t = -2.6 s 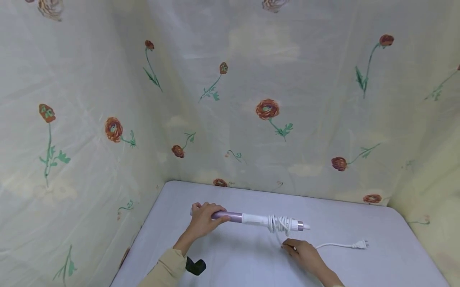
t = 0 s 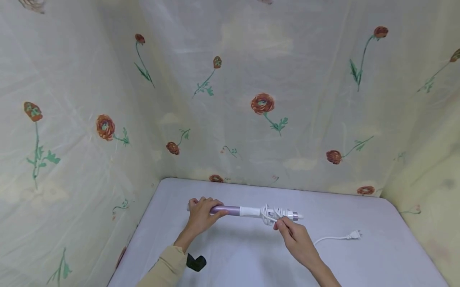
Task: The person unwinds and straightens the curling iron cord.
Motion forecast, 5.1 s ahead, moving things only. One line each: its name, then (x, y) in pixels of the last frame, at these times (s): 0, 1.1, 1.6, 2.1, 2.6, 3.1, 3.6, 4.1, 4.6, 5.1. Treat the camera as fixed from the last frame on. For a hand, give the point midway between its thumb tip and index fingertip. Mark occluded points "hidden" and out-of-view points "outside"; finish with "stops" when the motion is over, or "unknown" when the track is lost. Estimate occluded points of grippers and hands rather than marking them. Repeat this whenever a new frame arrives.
white power cord with plug: (278, 223) (285, 215) (288, 218) (288, 221) (279, 229) (274, 239) (277, 237) (287, 211) (289, 209) (286, 224)
right hand: (281, 220) (289, 198) (293, 202) (294, 211) (281, 225) (278, 239) (283, 235) (295, 204) (299, 190) (294, 218)

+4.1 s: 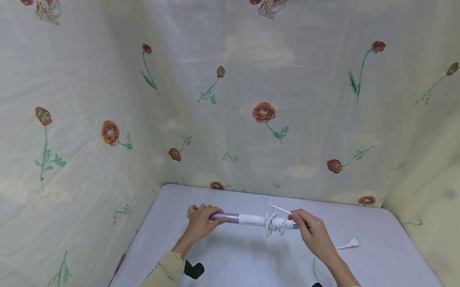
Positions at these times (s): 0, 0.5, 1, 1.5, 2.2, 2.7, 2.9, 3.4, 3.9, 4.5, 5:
purple and white curling iron: (246, 219) (247, 223) (245, 220) (247, 217) (246, 214) (246, 216) (245, 218) (246, 220) (244, 225) (240, 212) (243, 216)
white power cord with plug: (287, 218) (289, 216) (286, 232) (281, 240) (281, 246) (283, 236) (284, 227) (287, 218) (285, 230) (283, 248) (289, 250)
right hand: (295, 212) (300, 198) (294, 226) (270, 227) (267, 237) (282, 229) (286, 220) (291, 206) (288, 219) (277, 243) (292, 249)

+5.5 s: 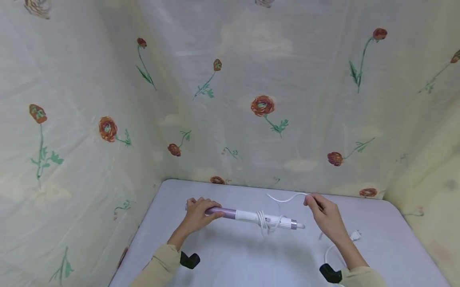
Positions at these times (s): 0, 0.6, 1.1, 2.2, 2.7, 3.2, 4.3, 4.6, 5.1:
white power cord with plug: (302, 207) (298, 232) (303, 253) (302, 241) (306, 241) (305, 242) (304, 238) (307, 237) (309, 239)
right hand: (309, 197) (291, 214) (278, 234) (273, 224) (285, 203) (285, 211) (291, 230) (299, 207) (296, 199)

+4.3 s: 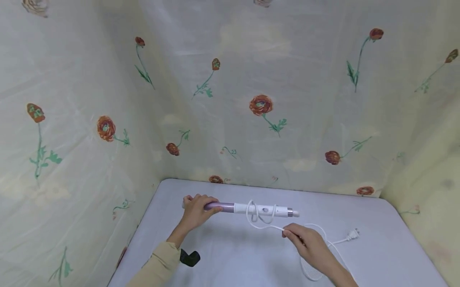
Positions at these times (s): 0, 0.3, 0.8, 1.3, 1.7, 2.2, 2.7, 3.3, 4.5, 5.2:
white power cord with plug: (302, 236) (305, 235) (307, 238) (302, 240) (306, 246) stops
right hand: (289, 228) (297, 205) (294, 198) (282, 232) (284, 232) (270, 225) (269, 230) (285, 211) (283, 209) (270, 241)

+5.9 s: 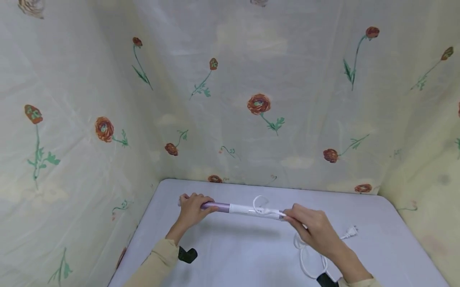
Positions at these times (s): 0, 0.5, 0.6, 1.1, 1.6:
purple and white curling iron: (236, 209) (234, 218) (234, 220) (236, 205) (243, 202)
white power cord with plug: (308, 246) (313, 236) (313, 236) (308, 241) (313, 248)
right hand: (289, 214) (303, 181) (305, 179) (302, 206) (289, 247)

